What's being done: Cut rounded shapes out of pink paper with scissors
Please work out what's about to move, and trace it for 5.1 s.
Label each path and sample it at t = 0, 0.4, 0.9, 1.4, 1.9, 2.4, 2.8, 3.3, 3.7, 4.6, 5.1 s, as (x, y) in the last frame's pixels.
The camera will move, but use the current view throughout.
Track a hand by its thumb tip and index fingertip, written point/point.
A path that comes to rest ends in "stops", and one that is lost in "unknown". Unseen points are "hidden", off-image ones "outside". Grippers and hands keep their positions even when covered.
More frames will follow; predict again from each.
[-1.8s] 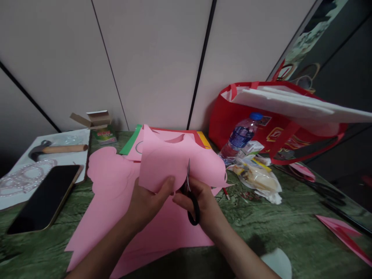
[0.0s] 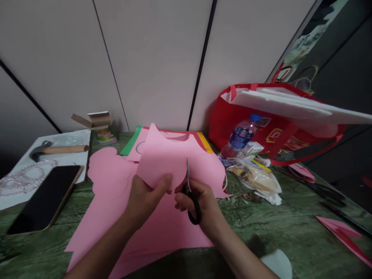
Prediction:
left hand: (168, 176)/(168, 186) (167, 174)/(166, 188) (169, 172)/(167, 181) (175, 179)/(170, 175) (176, 179)/(171, 178) (177, 180)/(172, 179) (177, 180)/(171, 186) (173, 178)/(165, 193) (171, 177)/(164, 193) (175, 181)/(172, 181) (175, 181)/(172, 178)
right hand: (172, 194)/(179, 196) (172, 194)/(178, 198) (171, 195)/(176, 198) (169, 202)/(177, 197) (170, 201)/(178, 196) (168, 200)/(177, 195) (170, 197)/(175, 197) (171, 196)/(177, 198) (171, 195)/(177, 198) (170, 200)/(179, 195) (170, 199)/(179, 195)

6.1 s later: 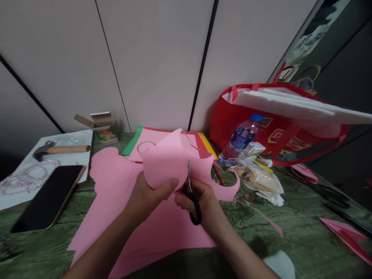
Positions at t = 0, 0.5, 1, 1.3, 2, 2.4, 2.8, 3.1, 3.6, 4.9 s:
left hand: (176, 180)/(172, 182) (175, 179)/(170, 185) (174, 178)/(168, 184) (173, 177)/(165, 185) (171, 175)/(164, 181) (170, 173)/(162, 186) (175, 176)/(167, 193) (178, 184)/(173, 189) (178, 183)/(171, 191) (177, 185)/(170, 191)

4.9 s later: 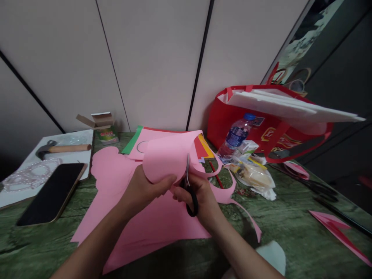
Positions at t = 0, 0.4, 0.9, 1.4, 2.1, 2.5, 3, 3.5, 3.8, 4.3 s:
left hand: (174, 178)/(168, 184) (173, 177)/(164, 185) (171, 177)/(164, 180) (168, 173)/(158, 182) (167, 171)/(157, 180) (166, 161)/(163, 182) (176, 174)/(167, 193) (175, 174)/(167, 191) stops

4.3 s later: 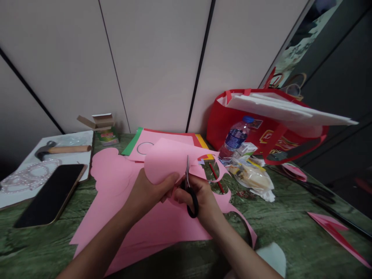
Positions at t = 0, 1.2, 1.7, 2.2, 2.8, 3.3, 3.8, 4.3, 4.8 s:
left hand: (177, 174)/(170, 190) (173, 174)/(162, 188) (173, 171)/(163, 193) (175, 172)/(162, 190) (176, 175)/(163, 189) (175, 174)/(161, 192) (174, 173)/(160, 189) (173, 169)/(162, 194) (178, 175)/(165, 193)
right hand: (170, 192)/(178, 191) (174, 190)/(178, 192) (174, 189)/(180, 194) (172, 193)/(178, 183) (171, 194)/(179, 185) (173, 190)/(179, 186) (172, 189)/(180, 189) (170, 193)/(178, 190) (171, 194)/(182, 187)

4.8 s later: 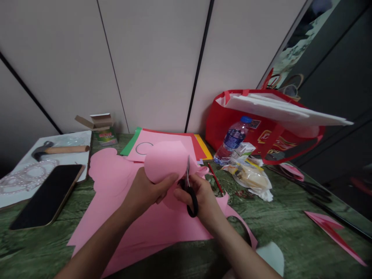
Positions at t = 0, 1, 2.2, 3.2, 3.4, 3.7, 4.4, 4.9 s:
left hand: (176, 175)/(164, 193) (173, 174)/(160, 193) (171, 168)/(161, 194) (177, 177)/(174, 179) (178, 178)/(174, 179) (178, 177)/(174, 176) (176, 176)/(168, 181) (175, 176)/(163, 186)

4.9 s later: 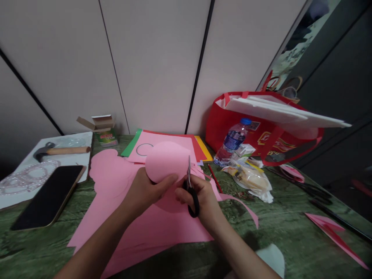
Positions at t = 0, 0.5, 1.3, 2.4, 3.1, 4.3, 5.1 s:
left hand: (176, 177)/(164, 187) (174, 175)/(162, 192) (172, 172)/(158, 193) (177, 177)/(168, 192) (177, 176)/(169, 192) (173, 175)/(164, 191) (172, 174)/(161, 192)

